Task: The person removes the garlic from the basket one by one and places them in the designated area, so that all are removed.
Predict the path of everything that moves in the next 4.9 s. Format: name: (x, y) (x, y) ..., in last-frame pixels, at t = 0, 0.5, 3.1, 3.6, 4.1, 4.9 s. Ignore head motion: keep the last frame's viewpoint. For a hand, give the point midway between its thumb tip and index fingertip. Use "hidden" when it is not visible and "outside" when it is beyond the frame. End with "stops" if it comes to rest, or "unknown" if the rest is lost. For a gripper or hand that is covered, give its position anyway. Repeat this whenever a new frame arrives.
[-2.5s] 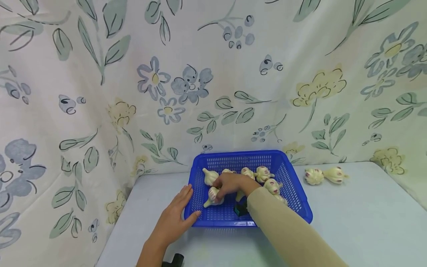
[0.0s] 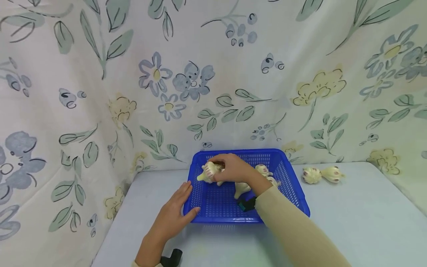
white garlic bulb: (211, 171) (264, 143) (356, 177) stops
right hand: (210, 171) (265, 142) (365, 176) stops

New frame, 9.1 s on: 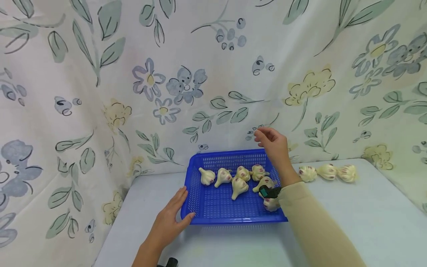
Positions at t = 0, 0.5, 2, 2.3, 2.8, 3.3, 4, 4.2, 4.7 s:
right hand: (256, 131) (239, 155) (240, 174) (240, 175) (239, 175) (240, 175) (239, 176) (238, 175) (236, 170)

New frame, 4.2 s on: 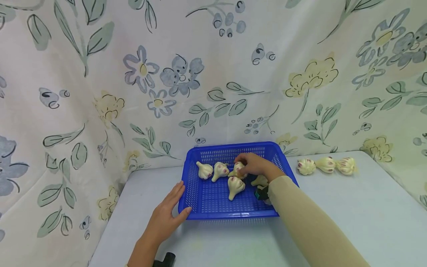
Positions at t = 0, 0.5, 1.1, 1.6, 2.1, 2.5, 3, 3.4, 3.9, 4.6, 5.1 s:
white garlic bulb: (240, 169) (239, 167) (238, 166) (237, 165) (237, 165) (236, 164) (237, 163) (237, 162) (237, 162) (236, 151) (285, 140)
right hand: (236, 170) (234, 165) (232, 166) (231, 165) (232, 165) (231, 164) (233, 163) (232, 164) (232, 164) (232, 151) (283, 141)

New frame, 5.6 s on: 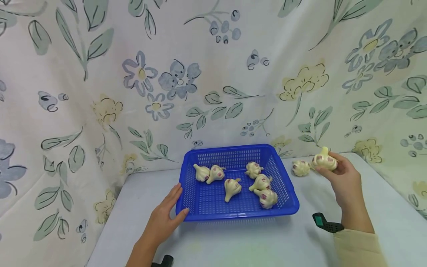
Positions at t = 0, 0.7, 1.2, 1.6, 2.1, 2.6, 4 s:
white garlic bulb: (324, 162) (315, 180) (313, 180) (312, 181) (312, 180) stops
right hand: (323, 159) (316, 179) (314, 179) (315, 178) (317, 179) (314, 178) (313, 178)

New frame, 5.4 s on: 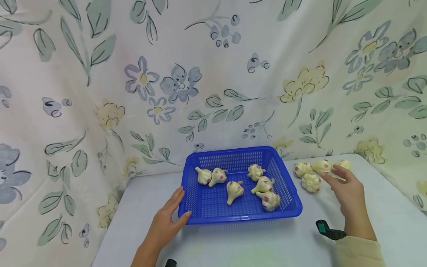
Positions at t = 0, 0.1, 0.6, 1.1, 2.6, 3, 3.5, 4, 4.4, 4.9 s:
white garlic bulb: (256, 172) (256, 172) (256, 172) (256, 172) (252, 173) (252, 173) (245, 171) (243, 169) stops
right hand: (330, 168) (328, 161) (291, 134) (251, 139) (247, 172) (247, 173) (242, 169) (239, 169) stops

